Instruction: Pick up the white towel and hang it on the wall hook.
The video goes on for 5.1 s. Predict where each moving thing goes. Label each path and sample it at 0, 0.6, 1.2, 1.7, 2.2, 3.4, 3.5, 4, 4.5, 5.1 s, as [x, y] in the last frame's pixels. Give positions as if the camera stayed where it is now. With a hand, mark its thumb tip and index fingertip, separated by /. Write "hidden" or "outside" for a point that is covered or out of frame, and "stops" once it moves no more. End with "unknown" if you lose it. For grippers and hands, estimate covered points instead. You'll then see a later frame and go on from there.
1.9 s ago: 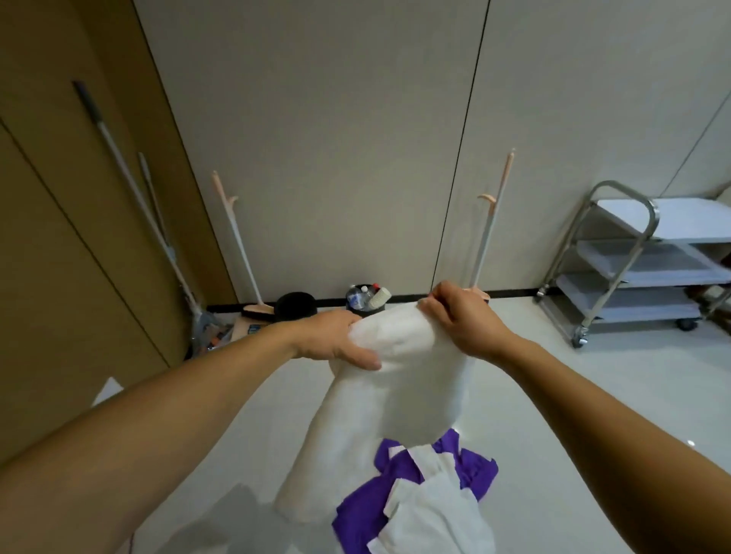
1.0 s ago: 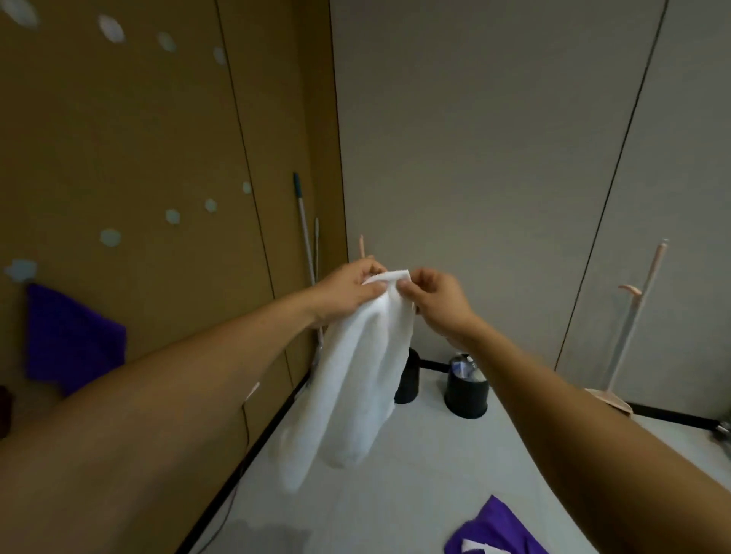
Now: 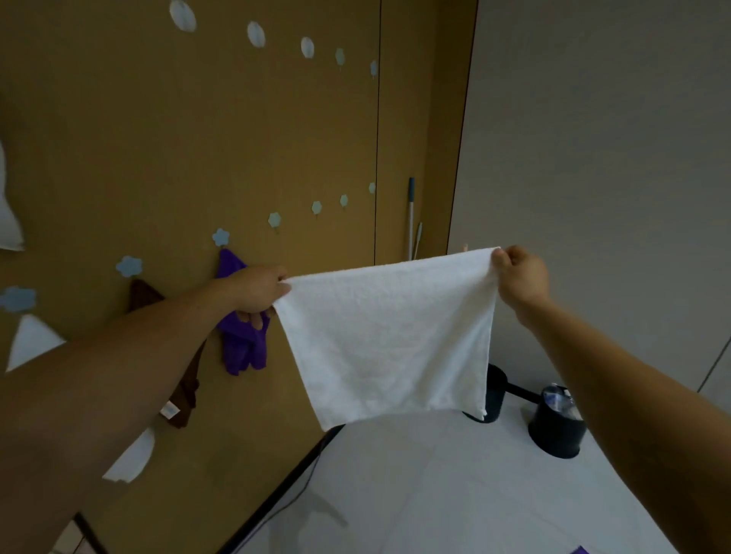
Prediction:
white towel: [394, 337] [345, 375] [338, 316] [307, 356] [274, 312] [134, 161] [126, 146] [89, 114] [97, 114] [99, 120]
left hand: [288, 284]/[286, 289] [245, 298]/[235, 309] [229, 261]/[226, 267] [225, 236]/[241, 244] [229, 239]/[218, 241] [63, 28]/[51, 50] outside/[37, 17] outside outside [61, 13]/[40, 6]
right hand: [501, 249]/[494, 263] [456, 292]/[452, 302] [427, 240]/[421, 251] [349, 277]/[336, 249] [297, 215]/[300, 227] [119, 43]/[140, 64] [109, 17]/[129, 39] outside outside/[93, 14] [67, 6]/outside

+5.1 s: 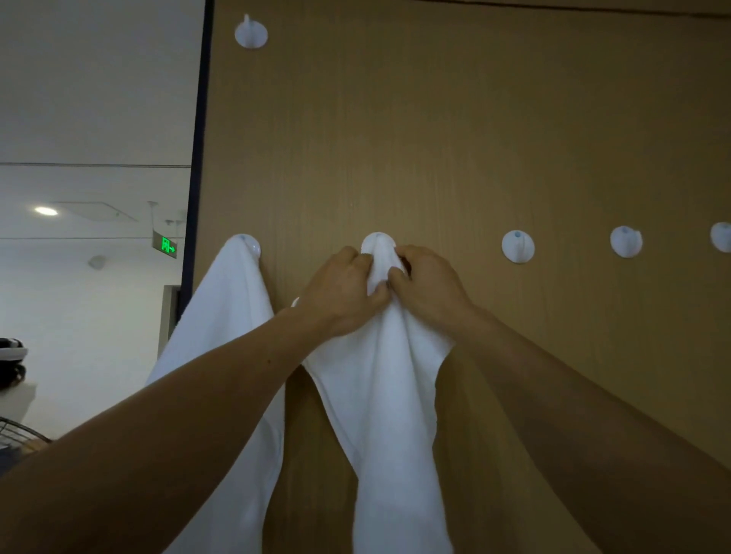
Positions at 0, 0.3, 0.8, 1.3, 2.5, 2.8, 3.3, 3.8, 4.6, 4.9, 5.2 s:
white towel: [391, 394] [400, 407] [400, 429] [399, 426] outside stops
left hand: [383, 278]/[369, 275] [378, 279]/[374, 271] [361, 358]/[374, 347] [363, 282]/[332, 260] outside/[568, 529] unknown
right hand: [391, 269]/[391, 258] [391, 273]/[388, 280] [413, 325]/[404, 312] [402, 319]/[418, 300] outside unknown

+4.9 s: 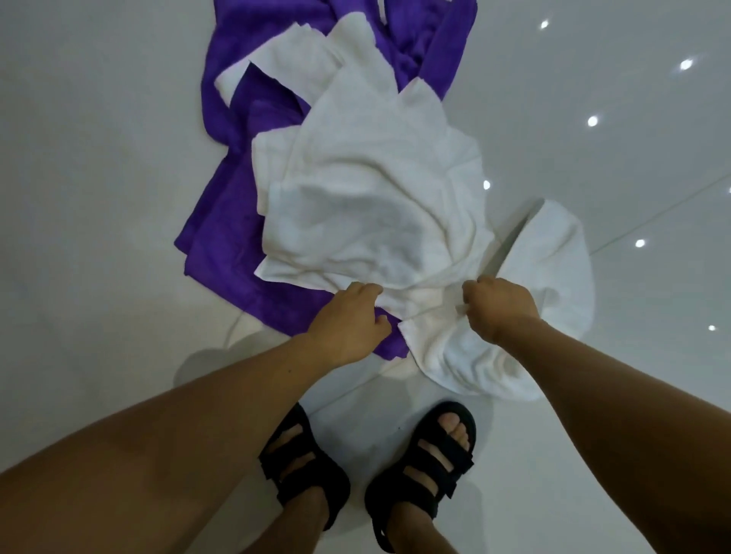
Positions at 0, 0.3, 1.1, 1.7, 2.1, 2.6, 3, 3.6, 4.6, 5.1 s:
left hand: [385, 313]/[380, 282] [424, 333]/[410, 238] unknown
right hand: [476, 305]/[472, 298] [488, 313]/[509, 302] unknown

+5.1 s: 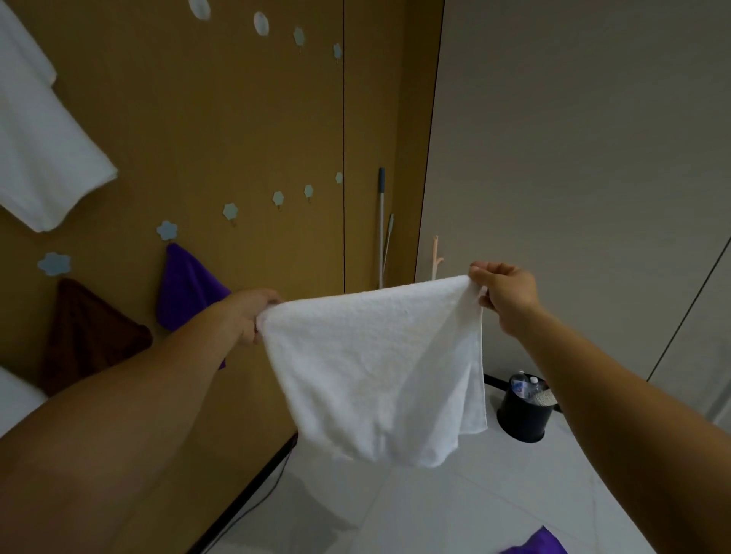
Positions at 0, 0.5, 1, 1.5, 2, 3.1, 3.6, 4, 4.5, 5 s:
white towel: [383, 371] [372, 397] [416, 388] [449, 400] [451, 402] [331, 343] [257, 284] [243, 258] [211, 179] [171, 119]
left hand: [285, 308]/[282, 312] [286, 329]/[282, 329] [313, 321]/[315, 324] [326, 330]/[328, 316] [324, 333]/[327, 313] [230, 280]/[226, 280] [194, 208]/[197, 218] [204, 179]/[198, 194] [160, 106]/[156, 115] outside/[102, 6]
right hand: [471, 268]/[473, 268] [481, 295]/[478, 292] [509, 297]/[507, 299] [502, 310]/[504, 316] [491, 316]/[500, 309] [391, 263]/[389, 271] [283, 211]/[296, 215] [249, 190]/[249, 194] [203, 113]/[218, 120] [157, 7]/[168, 14]

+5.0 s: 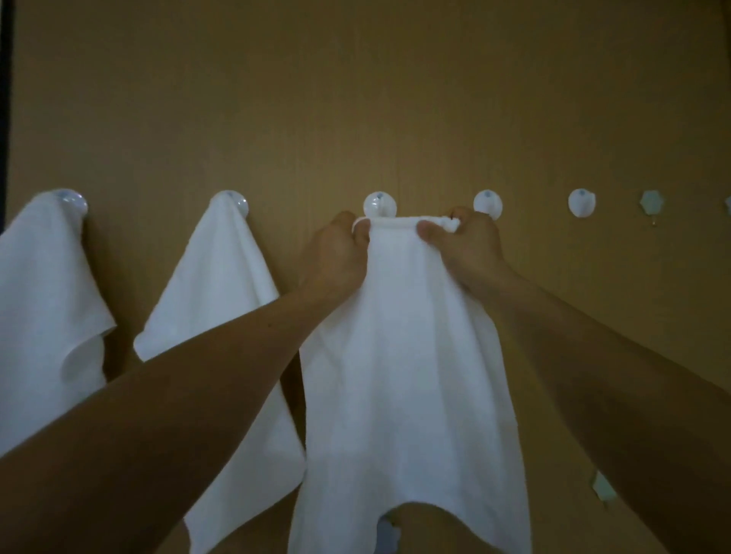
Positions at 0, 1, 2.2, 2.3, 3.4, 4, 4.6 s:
white towel: [409, 371] [399, 329] [378, 366] [378, 365] [404, 400] stops
left hand: [359, 215]/[356, 236] [368, 212]/[348, 190] [381, 258]/[367, 260] [383, 265]/[373, 264] outside/[644, 525] unknown
right hand: [420, 220]/[434, 224] [399, 211]/[404, 203] [400, 261]/[392, 246] [401, 269]/[393, 256] outside unknown

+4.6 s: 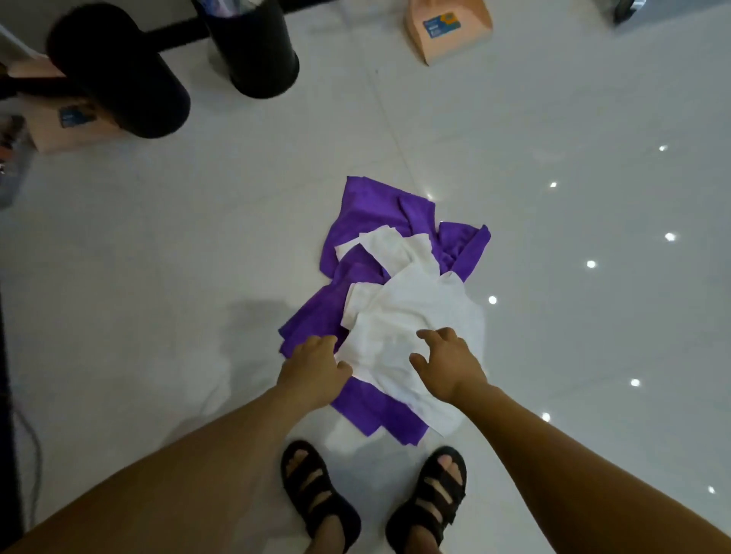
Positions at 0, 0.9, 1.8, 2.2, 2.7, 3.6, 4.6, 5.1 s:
white towel: [411, 337] [394, 357] hidden hidden hidden hidden hidden hidden
right hand: [412, 352]/[419, 330] [339, 327]/[345, 323] unknown

